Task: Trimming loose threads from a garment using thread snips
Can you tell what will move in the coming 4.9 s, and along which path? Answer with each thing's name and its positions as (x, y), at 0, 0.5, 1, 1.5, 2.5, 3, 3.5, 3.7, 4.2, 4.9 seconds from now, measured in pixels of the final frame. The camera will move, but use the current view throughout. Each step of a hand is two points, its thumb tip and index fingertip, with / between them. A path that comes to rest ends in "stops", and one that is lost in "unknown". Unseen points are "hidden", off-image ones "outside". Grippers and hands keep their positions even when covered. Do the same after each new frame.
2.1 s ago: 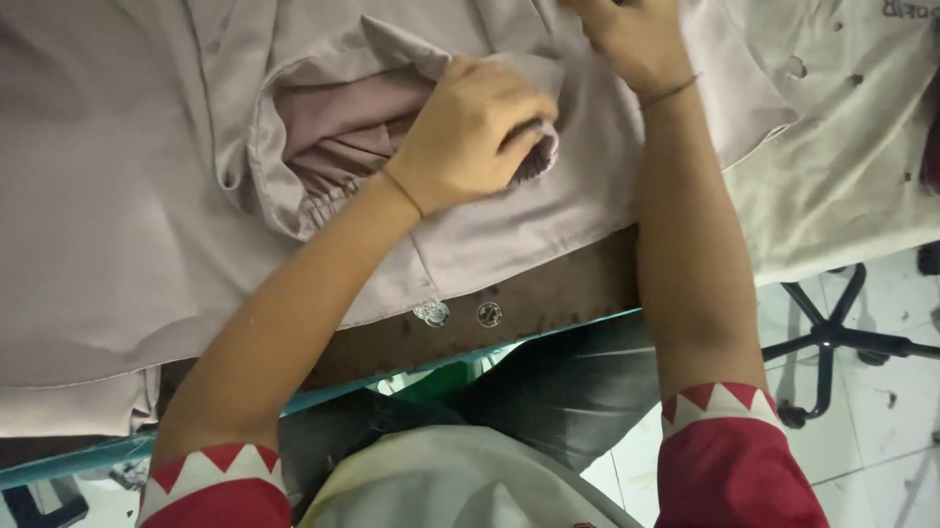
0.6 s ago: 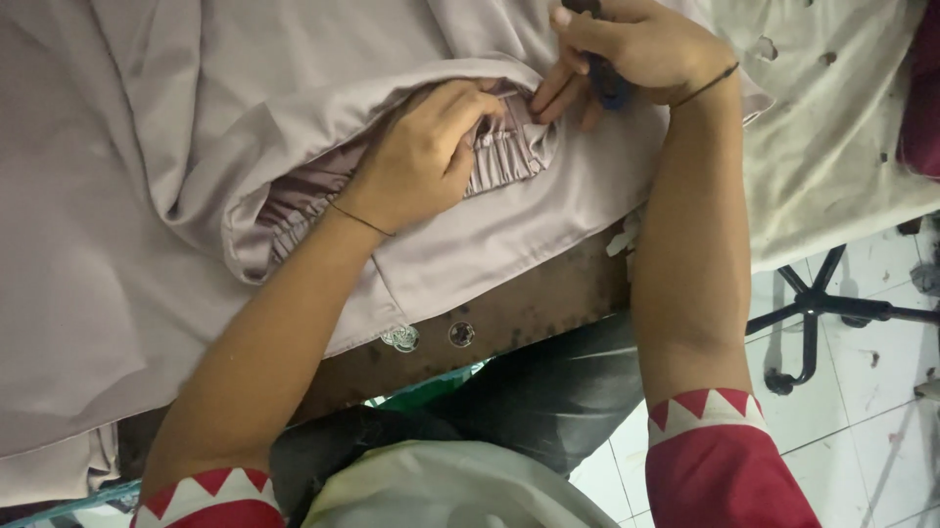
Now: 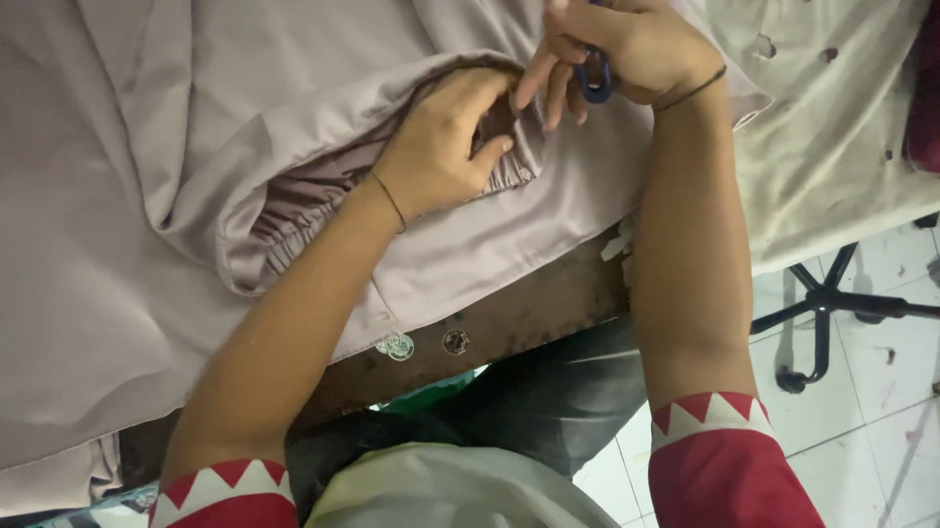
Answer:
mauve satin garment with elastic band: (338, 132) (330, 138) (325, 143) (332, 158) (331, 150) (327, 157) (307, 177) (321, 174) (319, 195) (318, 196)
blue-handled thread snips: (592, 62) (565, 33) (566, 36) (552, 43) (396, 108) (396, 118) (288, 246) (270, 325) (278, 322) (264, 328)
left hand: (510, 142)/(518, 86) (450, 121)/(487, 92) (451, 116)/(472, 119) (290, 245)/(175, 188) (187, 233)/(163, 207) (197, 284)/(163, 256) (182, 324)/(176, 323) (199, 336)/(190, 339) (192, 342)/(190, 344) (191, 346)/(188, 350)
right hand: (548, 17)/(586, 61) (515, 30)/(568, 82) (513, 29)/(567, 79) (493, 25)/(515, 103) (336, 123)/(350, 146) (335, 128)/(345, 156) (245, 230)/(289, 253) (240, 308)/(270, 332) (259, 315)/(282, 342) (252, 327)/(276, 354)

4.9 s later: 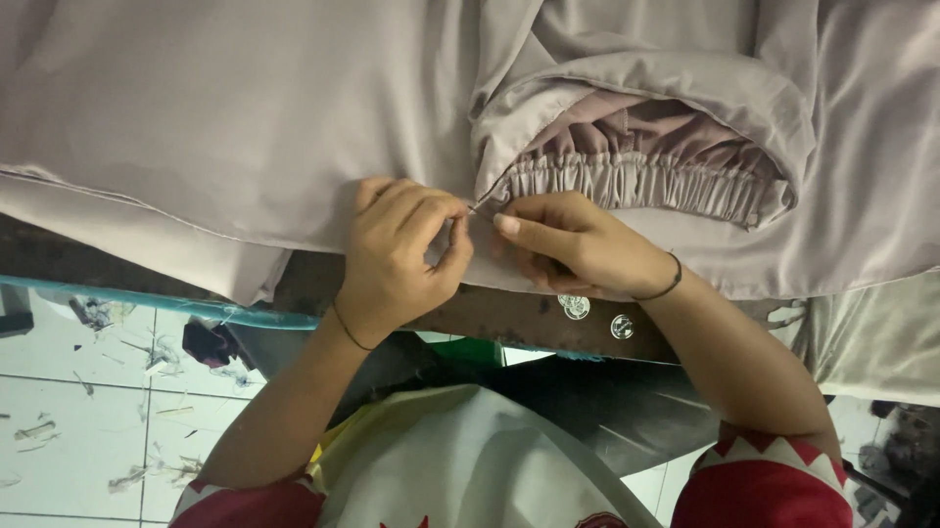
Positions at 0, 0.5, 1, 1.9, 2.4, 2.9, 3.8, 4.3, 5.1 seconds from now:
mauve satin garment with elastic band: (566, 135) (572, 132) (573, 131) (573, 131) (573, 131) (586, 133) (586, 140) (590, 146) (615, 156)
blue-handled thread snips: (510, 230) (509, 228) (513, 225) (515, 244) (804, 95) (775, 108) (734, 127) (739, 124) (624, 159)
left hand: (461, 214)/(466, 217) (461, 216)/(466, 222) (460, 224)/(465, 231) (459, 256)/(454, 270) (526, 369)/(504, 379) (515, 236)/(519, 203) (547, 123)/(547, 130) (562, 112)/(562, 120) (577, 124)/(571, 129)
right hand: (505, 224)/(501, 259) (505, 227)/(498, 257) (509, 224)/(497, 251) (513, 247)/(506, 274) (839, 52)/(774, 92) (887, 97)/(927, 135) (683, 162)/(686, 167) (693, 159)/(699, 169) (588, 171)/(610, 137)

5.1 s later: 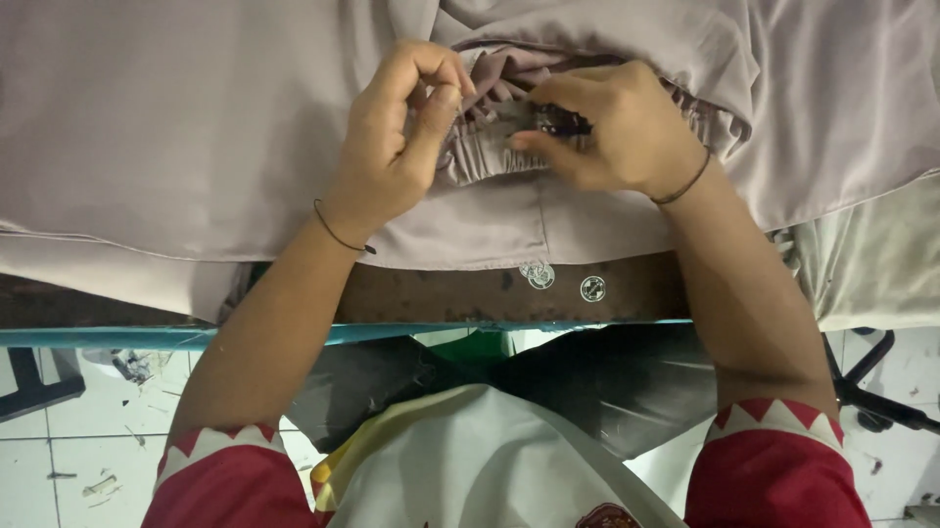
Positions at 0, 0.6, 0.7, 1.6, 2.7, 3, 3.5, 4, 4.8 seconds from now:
mauve satin garment with elastic band: (514, 114) (532, 114) (532, 114) (527, 54) (543, 51) (549, 56) (524, 63) (501, 22) (520, 50)
blue-handled thread snips: (546, 120) (761, 23) (806, 33) outside outside outside outside outside outside
left hand: (452, 87)/(459, 96) (501, 254)/(433, 260) (508, 254)/(460, 243) outside outside outside outside outside outside
right hand: (513, 139)/(530, 102) (691, 28)/(737, 40) (735, 49)/(749, 36) outside outside/(781, 9) outside/(796, 8) outside/(785, 0) outside outside

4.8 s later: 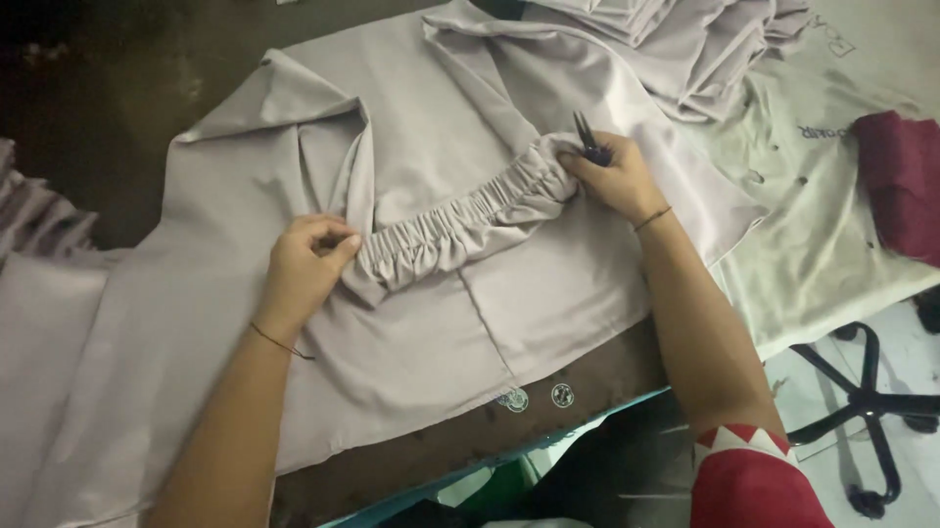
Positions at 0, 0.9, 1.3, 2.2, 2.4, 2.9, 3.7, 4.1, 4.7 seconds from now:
mauve satin garment with elastic band: (441, 249) (390, 255) (382, 262) (386, 262) (386, 262) (388, 263) (387, 262) (399, 263) (425, 270)
blue-handled thread snips: (592, 147) (418, 189) (422, 235) (413, 241) (409, 241) (411, 241) (413, 241) (478, 191) (585, 260)
left hand: (357, 239)/(352, 230) (372, 257)/(368, 242) (360, 244)/(348, 220) (360, 245)/(353, 220) (361, 245)/(354, 221) (361, 247)/(354, 223) (362, 250)/(355, 225) (360, 250)/(357, 234) (356, 269)/(362, 275)
right hand: (561, 158)/(569, 156) (419, 195)/(408, 177) (401, 244)/(402, 216) (403, 245)/(398, 229) (398, 248)/(395, 227) (399, 242)/(397, 228) (398, 244)/(398, 230) (438, 201)/(453, 168) (574, 280)/(565, 236)

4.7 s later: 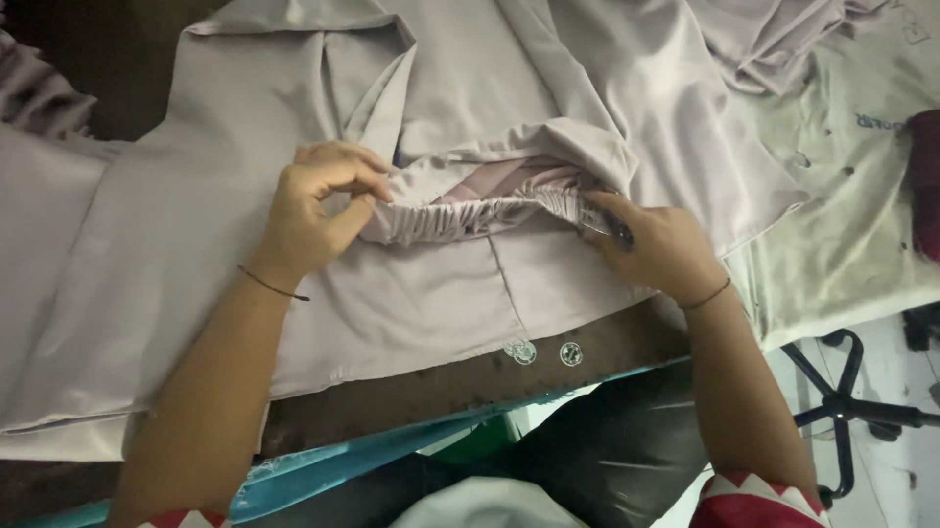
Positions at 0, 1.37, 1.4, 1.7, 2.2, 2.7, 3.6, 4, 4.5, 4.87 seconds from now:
mauve satin garment with elastic band: (455, 205) (472, 214) (471, 215) (475, 217) (427, 209) (287, 256) stops
blue-handled thread snips: (611, 224) (663, 233) (663, 234) (669, 171) (593, 135) (541, 187) (218, 388) (212, 400) (182, 421) (185, 417)
left hand: (375, 199)/(382, 207) (444, 307)/(409, 244) (439, 320)/(415, 245) (385, 272)/(397, 253) (282, 247)/(255, 260) (97, 389)/(134, 341) (189, 439)/(158, 440) (174, 435)/(173, 441) (178, 437)/(182, 437) (179, 437)/(188, 438)
right hand: (596, 244)/(593, 197) (625, 240)/(655, 241) (627, 238)/(660, 246) (638, 182)/(645, 200) (570, 135)/(568, 151) (512, 177)/(502, 182) (226, 398)/(178, 365) (218, 409)/(190, 391) (198, 420)/(166, 413) (204, 414)/(169, 412)

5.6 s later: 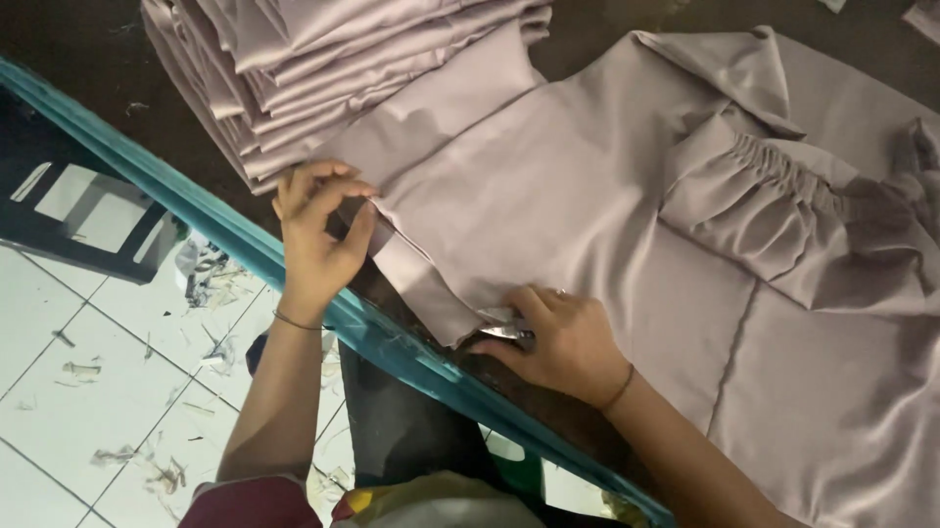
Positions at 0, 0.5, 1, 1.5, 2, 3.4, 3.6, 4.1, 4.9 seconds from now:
mauve satin garment with elastic band: (734, 267) (735, 278) (741, 273) (752, 286) (753, 263) (768, 331) (742, 311) (763, 299) (773, 302)
blue-handled thread snips: (502, 333) (624, 301) (616, 305) (627, 308) (652, 289) (822, 455) (823, 426) (902, 423) (797, 417)
left hand: (371, 206)/(367, 191) (370, 195)/(374, 203) (378, 204)/(377, 199) (541, 299)/(556, 270) (563, 256)/(567, 270) (625, 267)/(642, 253) (722, 395)/(735, 351) (724, 394)/(736, 381) (726, 376)/(768, 359)
right hand: (484, 341)/(503, 304) (583, 300)/(581, 306) (579, 313)/(579, 304) (592, 306)/(592, 302) (627, 287)/(621, 280) (779, 455)/(811, 476) (790, 430)/(813, 441) (885, 403)/(855, 378) (770, 411)/(792, 393)

